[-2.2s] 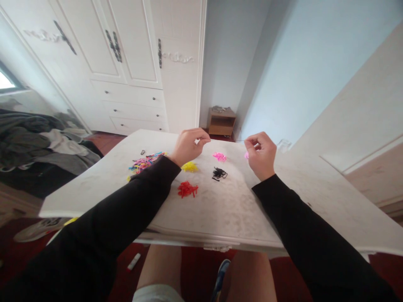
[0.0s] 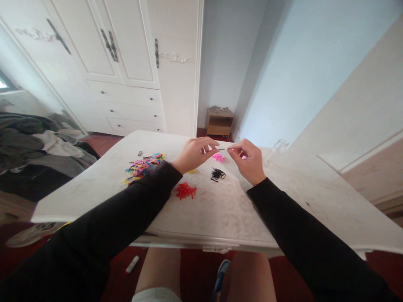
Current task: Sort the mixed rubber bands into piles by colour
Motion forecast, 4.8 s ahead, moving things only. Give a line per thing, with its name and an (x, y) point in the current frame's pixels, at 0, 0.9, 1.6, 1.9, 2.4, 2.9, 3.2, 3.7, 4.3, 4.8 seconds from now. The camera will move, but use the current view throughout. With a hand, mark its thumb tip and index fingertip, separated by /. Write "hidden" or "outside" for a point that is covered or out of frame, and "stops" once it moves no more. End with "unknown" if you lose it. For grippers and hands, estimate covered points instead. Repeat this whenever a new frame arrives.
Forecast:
black rubber band: (223, 149) (223, 149) (223, 150) (223, 151) (223, 150) (222, 151) (223, 156) (220, 169) hidden hidden
left hand: (219, 151)/(218, 149) (218, 151)/(218, 153) (218, 151)/(218, 153) (218, 152)/(218, 153) (217, 150)/(217, 152) (218, 152)/(217, 154) (213, 147)/(213, 150) (204, 140)/(203, 144) (148, 119)/(146, 120) (155, 153)/(153, 154)
right hand: (229, 149)/(229, 152) (228, 150)/(229, 152) (228, 151)/(229, 150) (228, 150)/(229, 153) (227, 151)/(229, 154) (226, 152)/(226, 155) (224, 158)/(225, 160) (223, 168)/(222, 168) (224, 164)/(220, 159) (226, 164)/(221, 154)

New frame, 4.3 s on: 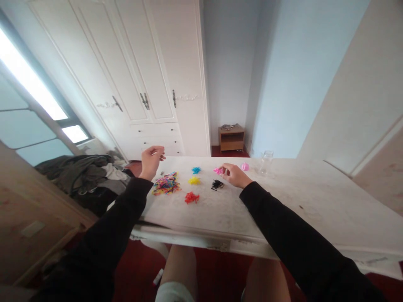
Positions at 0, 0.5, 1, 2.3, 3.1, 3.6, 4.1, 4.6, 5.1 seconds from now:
left hand: (165, 150)/(164, 150) (171, 171)/(171, 172) (173, 173)/(171, 176) (171, 171)/(173, 168) (170, 175)/(169, 171) stops

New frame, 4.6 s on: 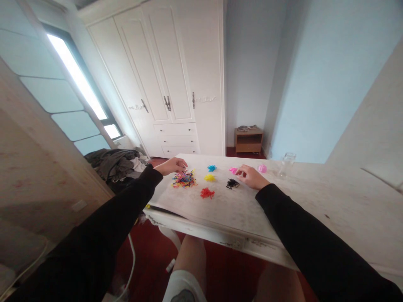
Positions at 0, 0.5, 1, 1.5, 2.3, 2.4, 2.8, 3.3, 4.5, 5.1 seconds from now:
blue rubber band: hidden hidden hidden hidden hidden hidden (188, 167) (229, 170) (233, 166) (234, 158)
left hand: (186, 172)/(186, 168) (188, 171)/(188, 168) (186, 169)/(186, 167) (186, 171)/(186, 167) (187, 169)/(184, 167) (187, 169)/(184, 167) (192, 169)/(189, 168) (230, 173)/(229, 168) (232, 168)/(230, 169) (222, 159)/(221, 161)
right hand: (238, 177)/(236, 176) (238, 178)/(236, 177) (238, 178)/(236, 178) (238, 179)/(236, 178) (238, 179)/(236, 178) (238, 179)/(236, 178) (238, 177)/(236, 176) (231, 172)/(233, 172) (236, 165)/(237, 167) (247, 160)/(248, 161)

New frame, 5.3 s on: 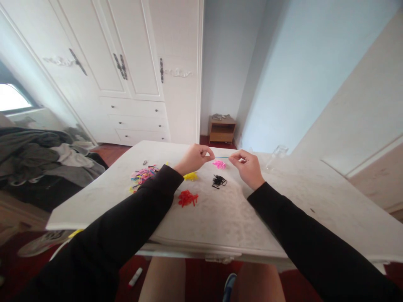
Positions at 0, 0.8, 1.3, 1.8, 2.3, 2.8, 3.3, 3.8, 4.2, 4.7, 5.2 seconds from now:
blue rubber band: (222, 157) (222, 161) (212, 154) (191, 157) hidden hidden hidden hidden hidden hidden hidden
black rubber band: hidden hidden hidden hidden hidden hidden (215, 167) (221, 160) stops
left hand: (213, 157)/(211, 159) (220, 163)/(217, 164) (207, 154)/(206, 156) (190, 155)/(190, 159) (215, 144)/(223, 159) (225, 152)/(227, 169) (223, 157)/(226, 169) (218, 161)/(219, 158) (219, 162)/(218, 161) (216, 162)/(215, 164) (214, 159)/(212, 161)
right hand: (230, 158)/(230, 160) (224, 162)/(225, 164) (229, 159)/(229, 162) (230, 161)/(230, 164) (218, 168)/(218, 171) (216, 175)/(212, 176) (218, 170)/(218, 173) (225, 161)/(225, 163) (224, 162)/(225, 164) (225, 163)/(226, 165) (230, 159)/(231, 161)

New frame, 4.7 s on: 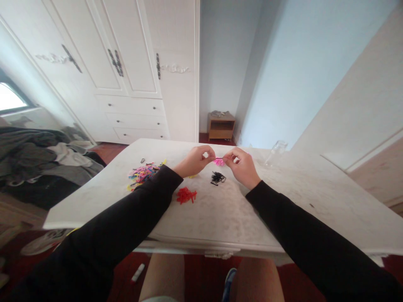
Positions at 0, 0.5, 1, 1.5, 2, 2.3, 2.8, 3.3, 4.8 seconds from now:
black rubber band: (219, 158) (221, 155) (222, 146) (222, 145) (223, 154) (222, 156) (221, 175) hidden hidden
red rubber band: hidden hidden hidden hidden hidden hidden hidden (211, 158) (221, 158)
left hand: (214, 158)/(213, 160) (212, 155)/(210, 158) (201, 147)/(201, 150) (200, 146)/(200, 148) (212, 154)/(211, 158) (204, 145)/(206, 145) (199, 157)/(205, 145) (205, 162)/(212, 148) (219, 165)/(216, 161)
right hand: (224, 159)/(225, 162) (229, 155)/(230, 157) (240, 146)/(241, 148) (243, 146)/(243, 148) (228, 153)/(228, 157) (227, 155)/(227, 157) (224, 174)/(223, 175) (222, 168)/(224, 168) (224, 159)/(224, 161)

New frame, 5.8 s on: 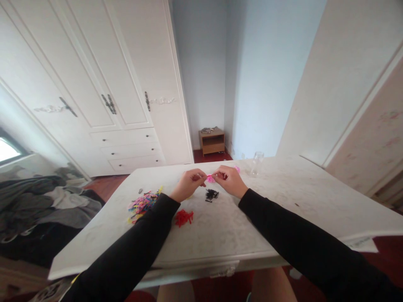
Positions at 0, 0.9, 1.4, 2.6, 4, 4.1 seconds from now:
red rubber band: (210, 175) (209, 173) (209, 174) (205, 185) (191, 217) (191, 217)
left hand: (208, 178)/(206, 180) (207, 175)/(206, 178) (205, 176)/(206, 178) (189, 201)/(191, 202) (123, 221)/(131, 224) (123, 223)/(127, 223)
right hand: (211, 176)/(213, 179) (213, 172)/(214, 176) (210, 176)/(212, 176) (217, 176)/(218, 182) (197, 217)/(195, 220) (195, 217)/(195, 220)

